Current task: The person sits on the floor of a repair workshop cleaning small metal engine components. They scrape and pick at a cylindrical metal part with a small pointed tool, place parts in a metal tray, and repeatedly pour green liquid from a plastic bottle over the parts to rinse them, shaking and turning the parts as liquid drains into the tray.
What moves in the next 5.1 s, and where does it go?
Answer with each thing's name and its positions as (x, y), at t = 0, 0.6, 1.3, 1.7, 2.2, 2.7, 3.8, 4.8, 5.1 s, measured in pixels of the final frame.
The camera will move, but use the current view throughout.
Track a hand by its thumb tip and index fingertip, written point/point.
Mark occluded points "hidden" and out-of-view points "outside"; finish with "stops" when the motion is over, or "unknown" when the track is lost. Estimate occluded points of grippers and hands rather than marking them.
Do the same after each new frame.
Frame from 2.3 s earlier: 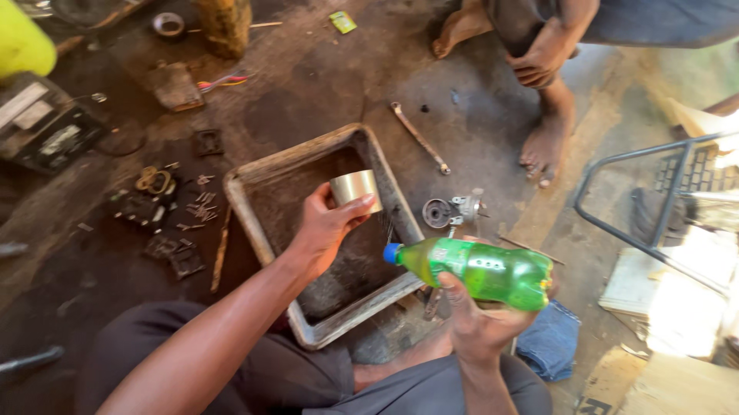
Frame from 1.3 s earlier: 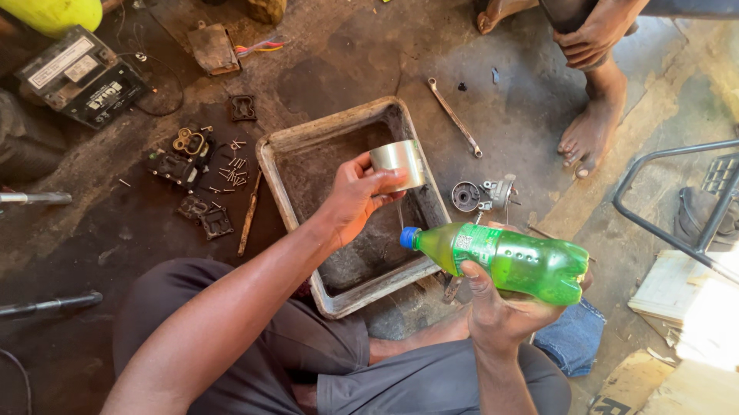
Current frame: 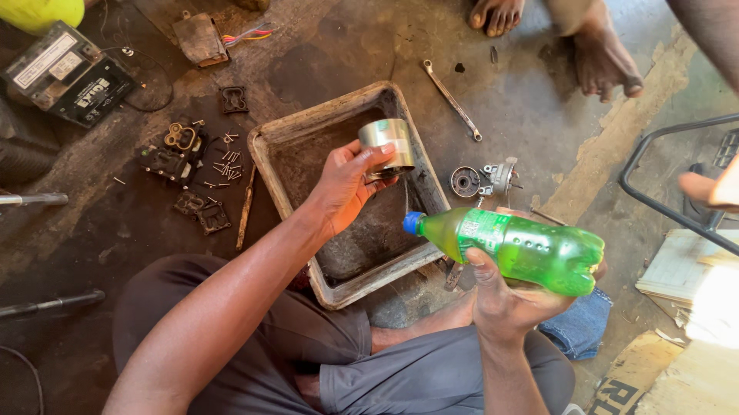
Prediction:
green plastic bottle with blue cap: (513, 247) (509, 252) (520, 249) (539, 234) (515, 238) (503, 234) (503, 247) (474, 229) (481, 223)
shiny hollow metal cylinder: (387, 148) (391, 154) (387, 145) (393, 149) (382, 156) (387, 162) (394, 194) (393, 188) (392, 184)
left hand: (384, 148)/(390, 142) (396, 159)/(396, 141) (384, 148)/(392, 135) (402, 168)/(371, 109) (375, 145)/(365, 148) (378, 148)/(370, 158) (386, 167)/(391, 190) (389, 169)/(396, 184) (391, 167)/(389, 175)
right hand: (472, 250)/(563, 235) (468, 258)/(562, 236) (487, 257)/(558, 227) (520, 244)/(563, 209) (477, 239)/(558, 228) (469, 237)/(545, 226) (465, 249)/(550, 234) (447, 237)/(515, 211) (456, 228)/(519, 209)

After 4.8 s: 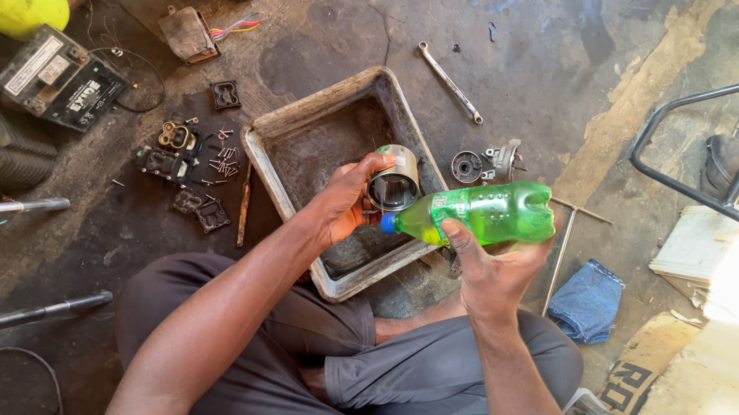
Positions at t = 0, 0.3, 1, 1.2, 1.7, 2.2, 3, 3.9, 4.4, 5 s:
green plastic bottle with blue cap: (476, 216) (483, 210) (499, 209) (488, 208) (479, 206) (498, 204) (506, 203) (651, 212) (622, 208) (625, 218)
shiny hollow metal cylinder: (393, 178) (391, 173) (386, 169) (392, 173) (396, 174) (394, 171) (392, 180) (387, 173) (349, 180) (436, 89)
left hand: (388, 158)/(397, 173) (389, 156)/(389, 164) (390, 153)/(367, 162) (390, 155)/(383, 169) (397, 162)/(377, 166) (395, 160)/(376, 159) (389, 153)/(396, 177) (371, 175)/(356, 171) (356, 179)/(319, 152) (437, 109)/(428, 39)
right hand: (447, 225)/(517, 195) (457, 216)/(522, 193) (473, 212)/(542, 197) (464, 212)/(529, 191) (460, 211)/(508, 186) (479, 205)/(533, 181) (494, 206)/(540, 180) (686, 226)/(658, 195) (647, 213)/(615, 187) (650, 226)/(620, 196)

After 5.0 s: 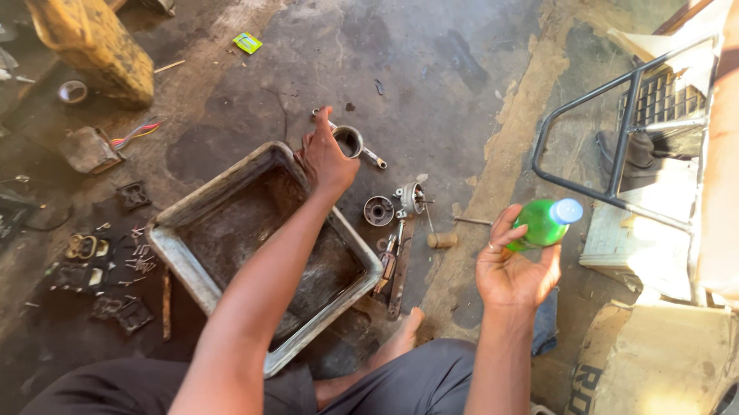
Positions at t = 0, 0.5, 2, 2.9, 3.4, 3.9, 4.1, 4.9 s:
green plastic bottle with blue cap: (540, 224) (541, 224) (485, 268) (518, 209) (388, 237) (397, 243) stops
round cast metal motor housing with lugs: (412, 199) (412, 199) (413, 197) (284, 263) (295, 236) (303, 243) stops
left hand: (355, 158)/(327, 101) (365, 181)/(342, 123) (408, 222)/(419, 166) (321, 283)/(304, 222) (326, 263)/(304, 210) (333, 275)/(316, 211) stops
right hand: (562, 227)/(531, 204) (561, 228)/(533, 206) (489, 253)/(462, 257) (531, 207)/(519, 188) (351, 246)/(388, 209) (364, 251)/(398, 221) (367, 249)/(401, 216) (367, 248)/(403, 213)

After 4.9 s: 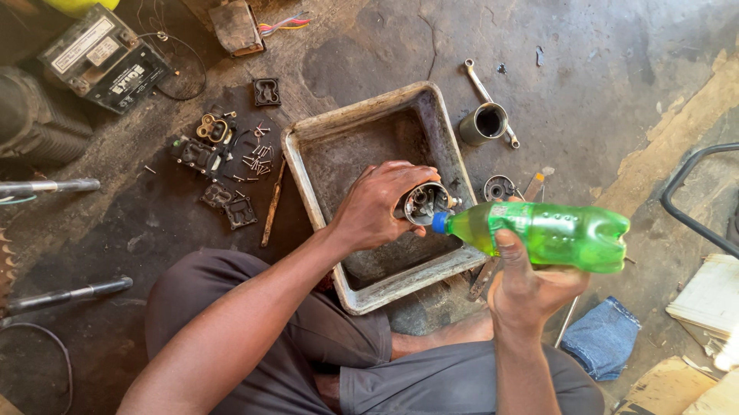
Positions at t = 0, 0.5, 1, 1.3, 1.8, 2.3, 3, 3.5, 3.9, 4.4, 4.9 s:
green plastic bottle with blue cap: (538, 234) (545, 228) (559, 227) (554, 230) (546, 233) (542, 234) (534, 233) (547, 228) (545, 227) (571, 232) (590, 236)
left hand: (424, 241)/(434, 174) (428, 246)/(439, 178) (431, 249)/(441, 181) (431, 252)/(441, 184) (433, 251)/(447, 188) (429, 247)/(445, 184) (426, 230)/(440, 175) (429, 230)/(437, 167) (427, 227)/(439, 171) stops
right hand: (506, 231)/(555, 209) (507, 225)/(542, 211) (526, 223)/(557, 213) (521, 226)/(561, 213) (514, 232)/(547, 215) (508, 234)/(535, 220) (503, 237)/(539, 216) (518, 228)/(551, 212) (516, 227)/(550, 211) (536, 226)/(570, 217) (554, 229)/(598, 216)

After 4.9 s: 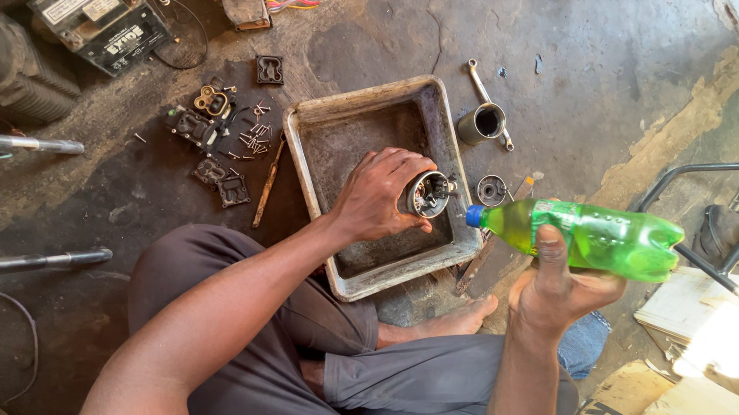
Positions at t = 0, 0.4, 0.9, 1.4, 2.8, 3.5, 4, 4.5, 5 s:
green plastic bottle with blue cap: (577, 235) (572, 234) (571, 234) (572, 234) (561, 231) (555, 208) (575, 207) (547, 215) (550, 236)
round cast metal motor housing with lugs: (428, 194) (427, 193) (429, 198) (432, 205) (430, 209) (416, 168) (442, 124) (389, 164) (423, 181)
left hand: (428, 234)/(431, 166) (424, 232)/(434, 164) (424, 238)/(437, 171) (424, 243)/(441, 178) (420, 247)/(443, 183) (402, 179)/(435, 169) (425, 152)/(465, 158) (394, 193)/(397, 138) (423, 212)/(436, 156)
right hand: (545, 226)/(585, 217) (540, 228)/(576, 216) (541, 227)/(574, 216) (542, 227)/(572, 217) (529, 225)/(562, 217) (589, 211)/(561, 189) (608, 214)/(581, 191) (559, 218)/(550, 197) (515, 229)/(558, 211)

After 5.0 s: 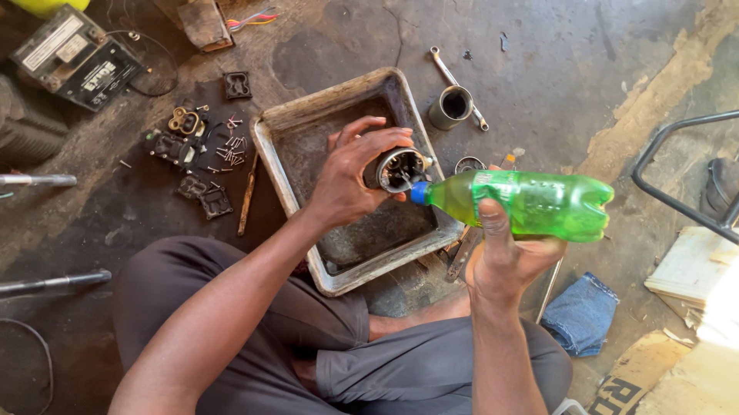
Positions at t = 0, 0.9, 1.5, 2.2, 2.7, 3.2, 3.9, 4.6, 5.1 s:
green plastic bottle with blue cap: (520, 204) (530, 204) (535, 204) (532, 206) (537, 206) (530, 205) (539, 209) (518, 207) (559, 198)
round cast metal motor housing with lugs: (398, 169) (409, 178) (403, 151) (400, 165) (409, 171) (410, 165) (409, 170) (407, 162) (388, 143)
left hand: (404, 200)/(405, 143) (415, 211)/(419, 148) (396, 173)/(420, 156) (400, 189)/(404, 137) (403, 193)/(416, 146) (386, 172)/(420, 144) (397, 179)/(419, 145) (394, 170)/(422, 155) (377, 152)/(404, 144)
right hand: (482, 201)/(526, 178) (496, 203)/(536, 185) (512, 201)/(540, 182) (493, 203)/(545, 180) (494, 202)/(542, 182) (488, 204)/(543, 182) (496, 207)/(547, 182) (491, 211)/(522, 184) (547, 203)/(565, 174)

